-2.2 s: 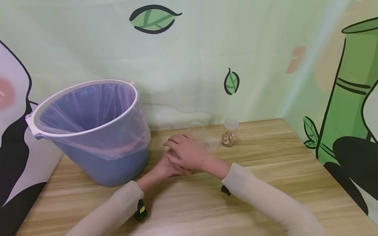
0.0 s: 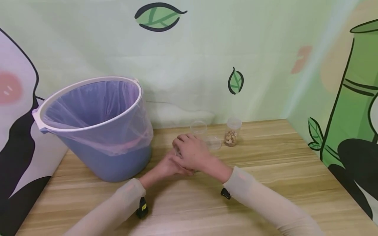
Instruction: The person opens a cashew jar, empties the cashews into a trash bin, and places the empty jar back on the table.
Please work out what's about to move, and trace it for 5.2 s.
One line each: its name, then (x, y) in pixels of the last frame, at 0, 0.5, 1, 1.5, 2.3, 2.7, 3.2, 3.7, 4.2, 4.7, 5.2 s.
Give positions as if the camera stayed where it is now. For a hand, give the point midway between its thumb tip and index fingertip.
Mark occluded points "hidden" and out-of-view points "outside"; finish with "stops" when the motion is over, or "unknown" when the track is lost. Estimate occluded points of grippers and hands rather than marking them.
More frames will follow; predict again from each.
large clear jar lid: (183, 149) (182, 150) (183, 150) (185, 149) (184, 149) (184, 148) (187, 143) (219, 141) (223, 154) (223, 159) (221, 160)
right hand: (172, 149) (171, 150) (171, 152) (175, 146) (175, 146) (174, 142) (184, 140) (212, 137) (220, 145) (220, 151) (222, 150)

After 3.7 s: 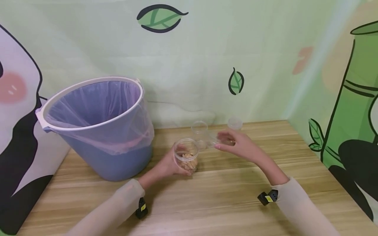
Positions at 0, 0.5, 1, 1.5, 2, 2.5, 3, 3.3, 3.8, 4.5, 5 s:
large clear plastic jar: (187, 156) (186, 156) (186, 156) (186, 156) (179, 158) (152, 161) (138, 138) (119, 118) (76, 70) (58, 58) hidden
large clear jar lid: (219, 141) (223, 154) (223, 159) (221, 161) (220, 163) (220, 163) (220, 163) hidden hidden hidden hidden
left hand: (186, 156) (186, 156) (186, 156) (186, 156) (181, 158) (157, 161) (145, 138) (128, 120) (88, 74) (67, 62) unknown
right hand: (212, 137) (220, 145) (221, 151) (222, 150) (214, 147) (189, 136) (169, 122) (161, 119) (150, 105) (139, 103) unknown

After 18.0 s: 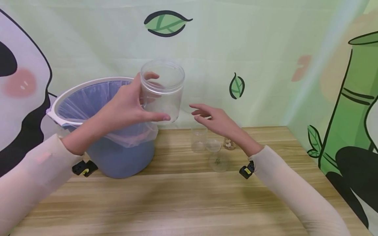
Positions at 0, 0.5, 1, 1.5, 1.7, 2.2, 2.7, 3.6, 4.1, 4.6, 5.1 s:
large clear plastic jar: (162, 91) (164, 102) (165, 110) (166, 113) (168, 116) (173, 122) (176, 127) (189, 147) (192, 151) (193, 149) (193, 145)
large clear jar lid: (219, 163) (219, 163) (219, 163) (219, 163) (219, 163) (219, 163) (219, 163) (219, 161) (218, 161) (216, 158) (213, 156)
left hand: (163, 99) (165, 108) (166, 114) (168, 117) (169, 119) (173, 124) (176, 127) (188, 146) (190, 149) (190, 147) (190, 144)
right hand: (189, 112) (195, 117) (196, 119) (197, 122) (197, 124) (198, 128) (201, 135) (213, 153) (216, 158) (215, 155) (212, 153)

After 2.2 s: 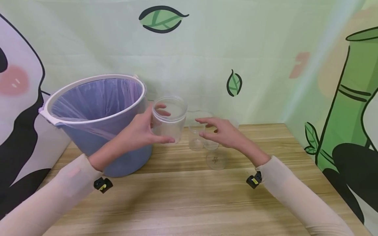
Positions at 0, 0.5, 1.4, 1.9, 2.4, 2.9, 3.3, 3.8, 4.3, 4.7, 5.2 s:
large clear plastic jar: (169, 121) (173, 125) (186, 145) (190, 149) (190, 148) (190, 143) stops
large clear jar lid: (216, 160) (216, 160) (216, 159) (215, 159) (213, 156) (210, 154) stops
left hand: (170, 123) (172, 125) (185, 144) (187, 147) (187, 146) (188, 142) (188, 141) (187, 140) (183, 129) (189, 130) (200, 135)
right hand: (195, 126) (198, 133) (211, 151) (213, 156) (212, 153) (210, 151) (208, 151) (208, 153) (210, 141) (215, 134) (222, 127)

